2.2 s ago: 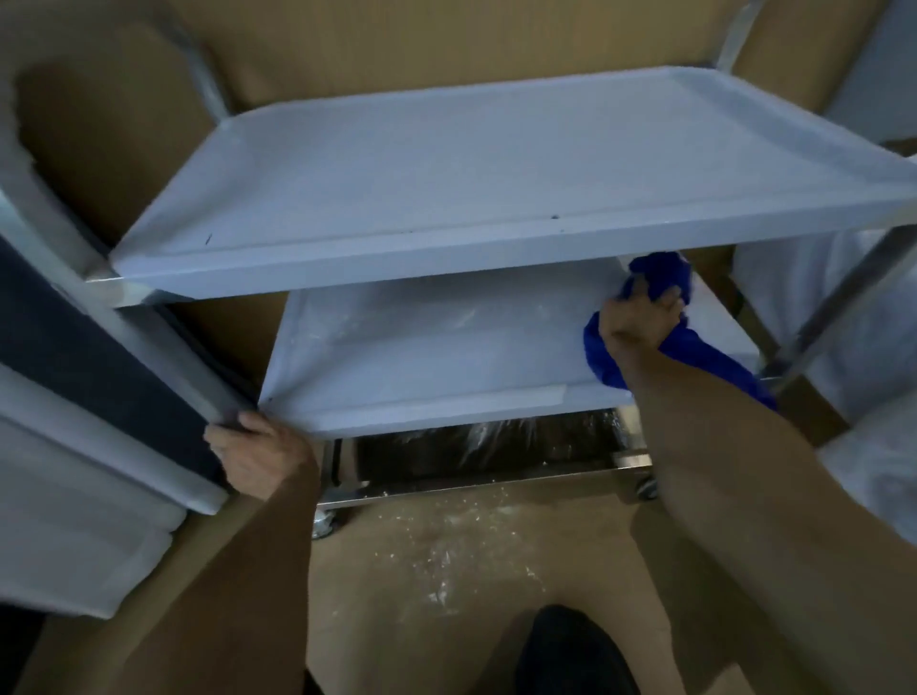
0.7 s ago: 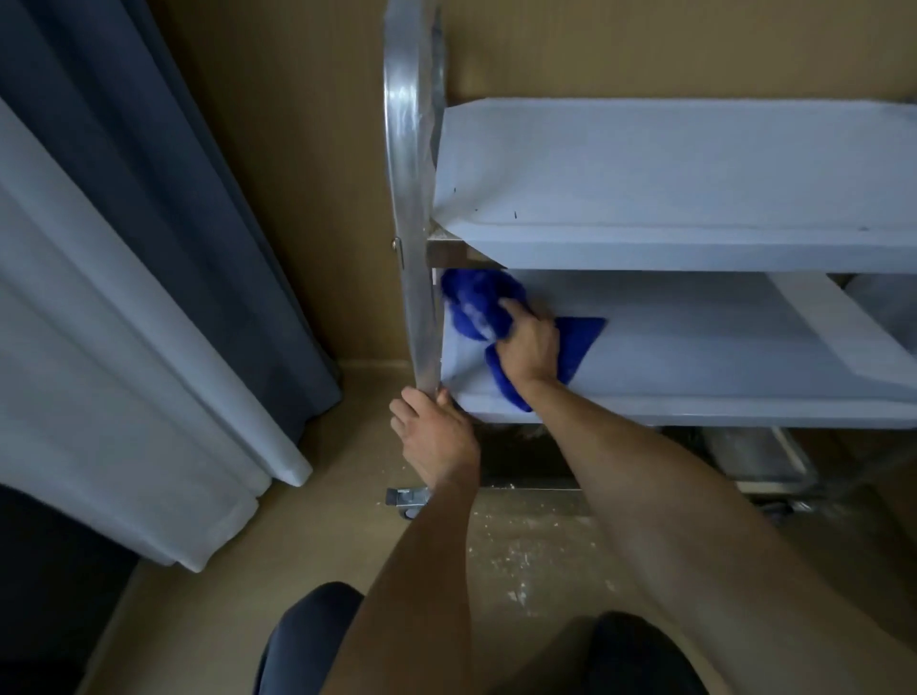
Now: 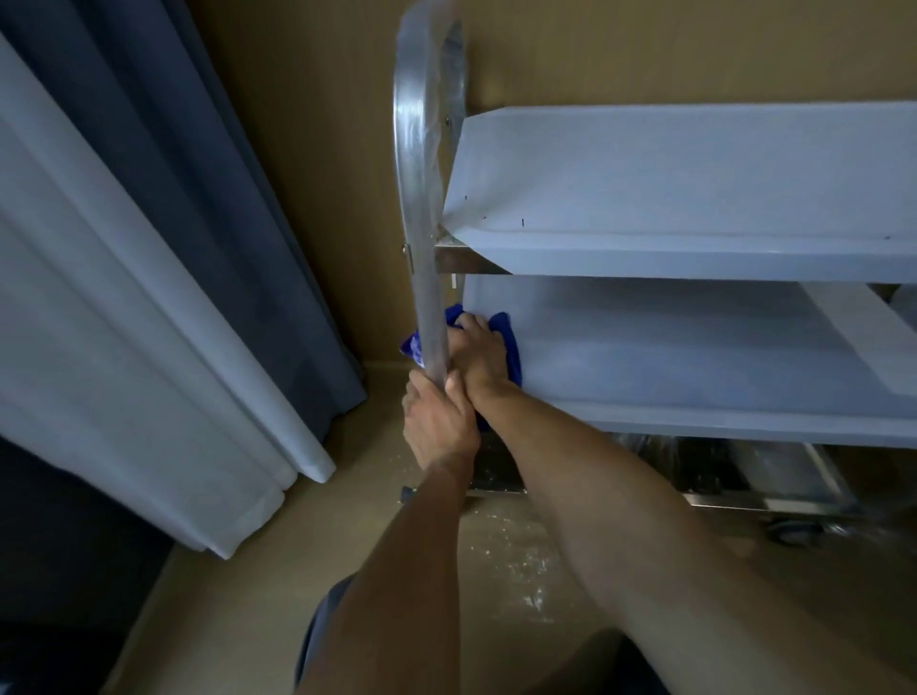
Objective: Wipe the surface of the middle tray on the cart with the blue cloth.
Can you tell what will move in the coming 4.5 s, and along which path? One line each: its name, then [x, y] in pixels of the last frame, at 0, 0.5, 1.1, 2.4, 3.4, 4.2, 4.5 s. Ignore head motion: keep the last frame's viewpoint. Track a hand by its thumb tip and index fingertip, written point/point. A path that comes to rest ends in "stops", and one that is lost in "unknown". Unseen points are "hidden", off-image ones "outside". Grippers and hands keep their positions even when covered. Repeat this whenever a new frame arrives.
blue cloth: [467, 341] [684, 372] [544, 325] [733, 348] [871, 364] outside [799, 398]
left hand: [447, 371]/[437, 383] [468, 375]/[451, 383] [493, 406]/[474, 393] [524, 356]/[504, 353] [705, 324]/[690, 332] [726, 368]/[702, 375] [720, 378]/[701, 388]
right hand: [436, 356]/[444, 345] [671, 356]/[699, 349] [521, 315]/[527, 294] [720, 338]/[723, 318] [869, 318]/[860, 316] outside [791, 396]/[788, 381]

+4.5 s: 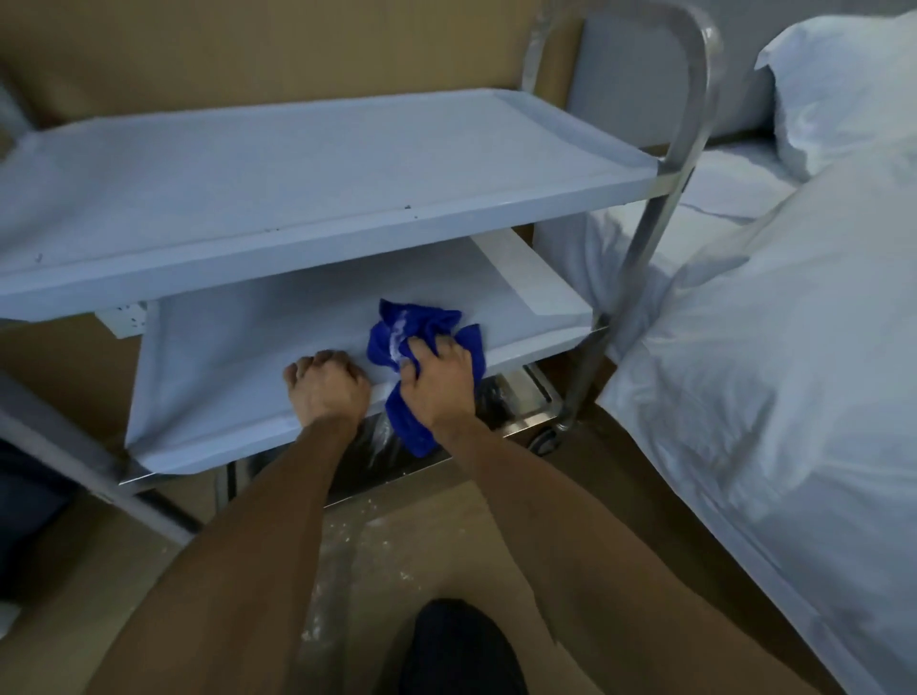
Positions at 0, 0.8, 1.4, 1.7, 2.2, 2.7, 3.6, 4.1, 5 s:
blue cloth: [421, 358] [394, 356] [356, 379] [179, 411] [411, 365] [242, 398] [205, 401] [193, 349] [496, 316]
left hand: [351, 363]/[346, 376] [348, 367]/[351, 377] [110, 461]/[110, 473] [93, 463]/[112, 475] [102, 464]/[104, 474] [101, 466]/[108, 478] [88, 416]/[108, 448] [105, 421]/[110, 447] [260, 421]/[261, 449]
right hand: [410, 359]/[414, 346] [387, 362]/[392, 351] [343, 421]/[347, 358] [164, 480]/[142, 418] [402, 399]/[410, 352] [210, 430]/[224, 394] [172, 425]/[182, 386] [151, 363]/[175, 339] [462, 330]/[479, 315]

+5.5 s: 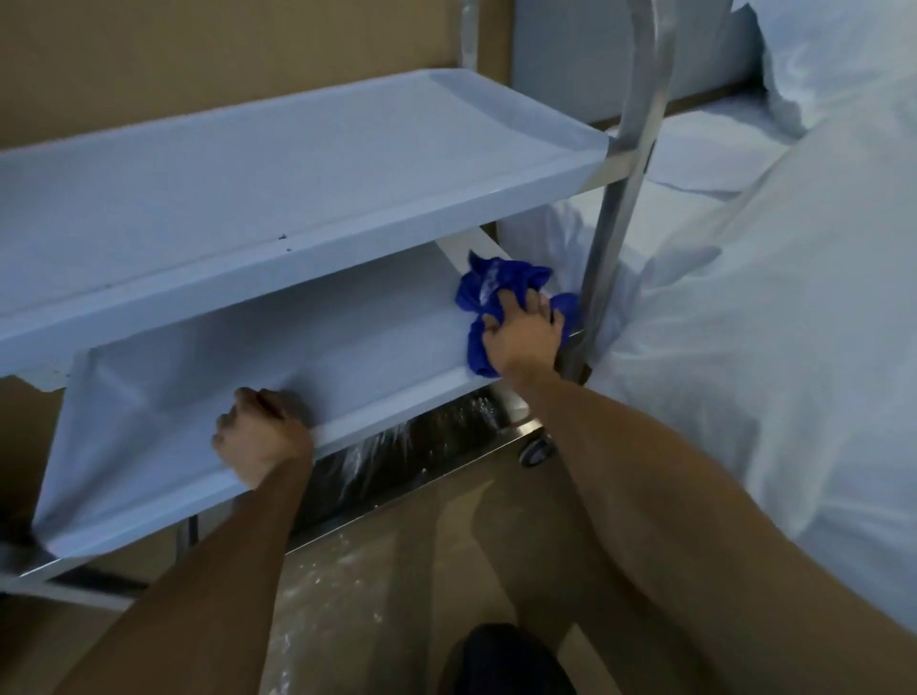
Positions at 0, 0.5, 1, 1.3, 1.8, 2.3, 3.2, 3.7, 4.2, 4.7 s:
blue cloth: [509, 305] [334, 405] [470, 367] [199, 453] [111, 496] [323, 613] [197, 631] [179, 659] outside [153, 607]
left hand: [260, 395]/[259, 413] [224, 432]/[237, 439] outside outside outside [167, 612]/[175, 621] [8, 640]/[23, 621] [29, 501]/[114, 505] [118, 608]/[195, 584] outside/[1, 575]
right hand: [494, 318]/[506, 298] [303, 448]/[312, 412] [440, 387]/[464, 354] [166, 527]/[182, 462] [146, 562]/[90, 512] [300, 615]/[327, 571] [302, 501]/[325, 517] outside/[202, 620] [166, 577]/[154, 513] [136, 512]/[194, 496]

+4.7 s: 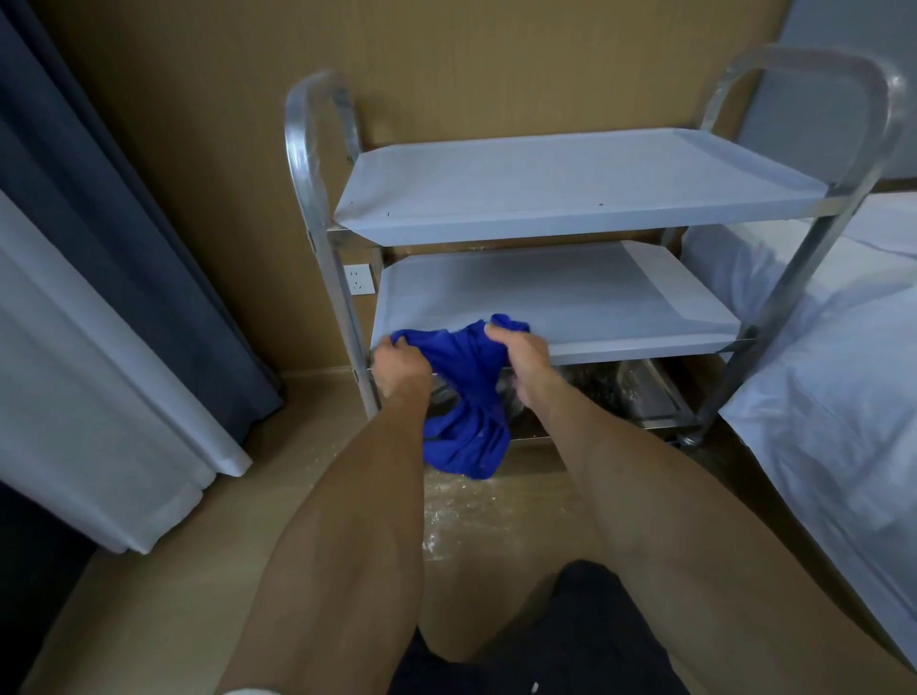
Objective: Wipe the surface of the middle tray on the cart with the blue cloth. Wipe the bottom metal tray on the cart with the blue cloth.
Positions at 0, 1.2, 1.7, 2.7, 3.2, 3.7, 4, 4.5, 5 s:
blue cloth: [464, 390] [480, 439] [495, 431] [629, 422] [596, 419] [660, 415] [549, 419] [590, 417] [418, 422]
left hand: [395, 342]/[400, 347] [466, 357]/[459, 374] [507, 402]/[499, 407] [563, 418]/[557, 402] [503, 434]/[492, 423] [518, 439]/[499, 419] [506, 436]/[501, 424] [388, 406]/[373, 416] [375, 411]/[371, 427]
right hand: [483, 330]/[495, 340] [496, 373]/[477, 399] [510, 376]/[496, 388] [616, 388]/[646, 380] [572, 401]/[605, 388] [645, 397]/[678, 393] [522, 421]/[539, 399] [565, 411]/[591, 394] [398, 443]/[397, 411]

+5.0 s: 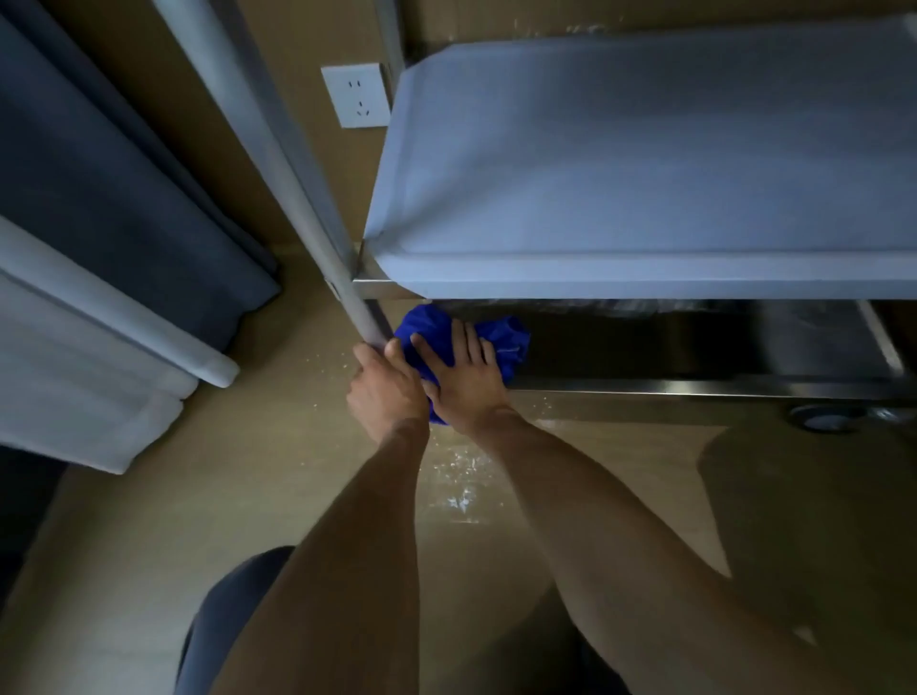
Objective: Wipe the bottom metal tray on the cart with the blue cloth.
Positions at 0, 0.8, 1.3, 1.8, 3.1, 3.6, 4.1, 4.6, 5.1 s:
blue cloth: [456, 351] [452, 321] [685, 356] [467, 345] [636, 347] [844, 364] [579, 357] [594, 343] [528, 348]
left hand: [383, 341]/[379, 363] [390, 338]/[380, 352] [397, 342]/[387, 355] [402, 338]/[387, 353] unknown
right hand: [423, 381]/[424, 332] [407, 349]/[411, 312] [668, 342]/[691, 320] [433, 390]/[428, 336] [611, 367]/[618, 326] [799, 360]/[841, 333] [566, 376]/[565, 332] [562, 340]/[579, 302] [511, 380]/[509, 344]

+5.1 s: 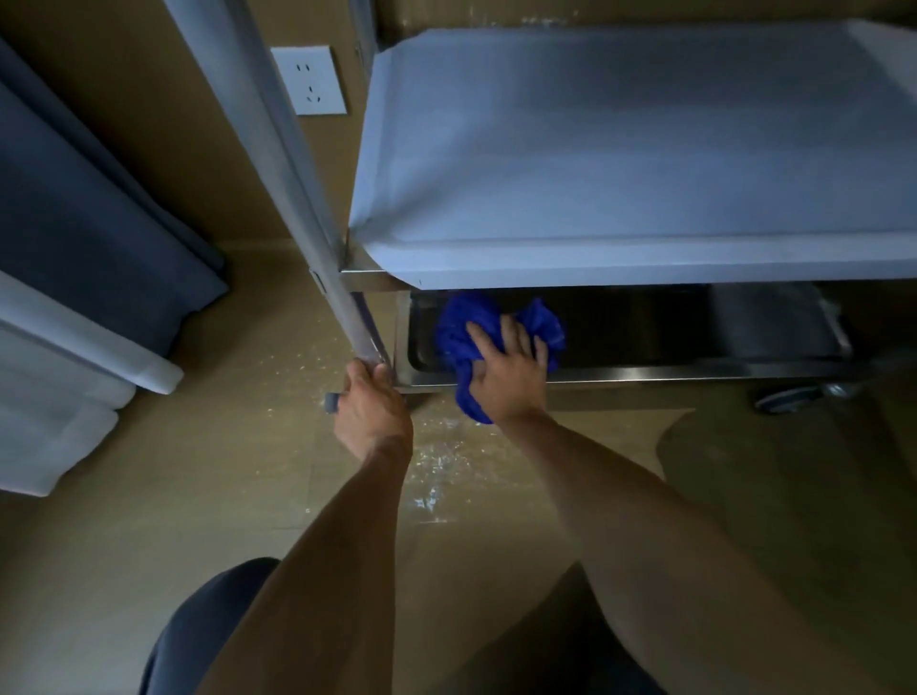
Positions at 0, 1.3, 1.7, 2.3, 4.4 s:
blue cloth: [493, 344] [584, 343] [574, 355] [558, 375] [549, 394]
right hand: [477, 376]/[474, 341] [565, 353]/[574, 321] unknown

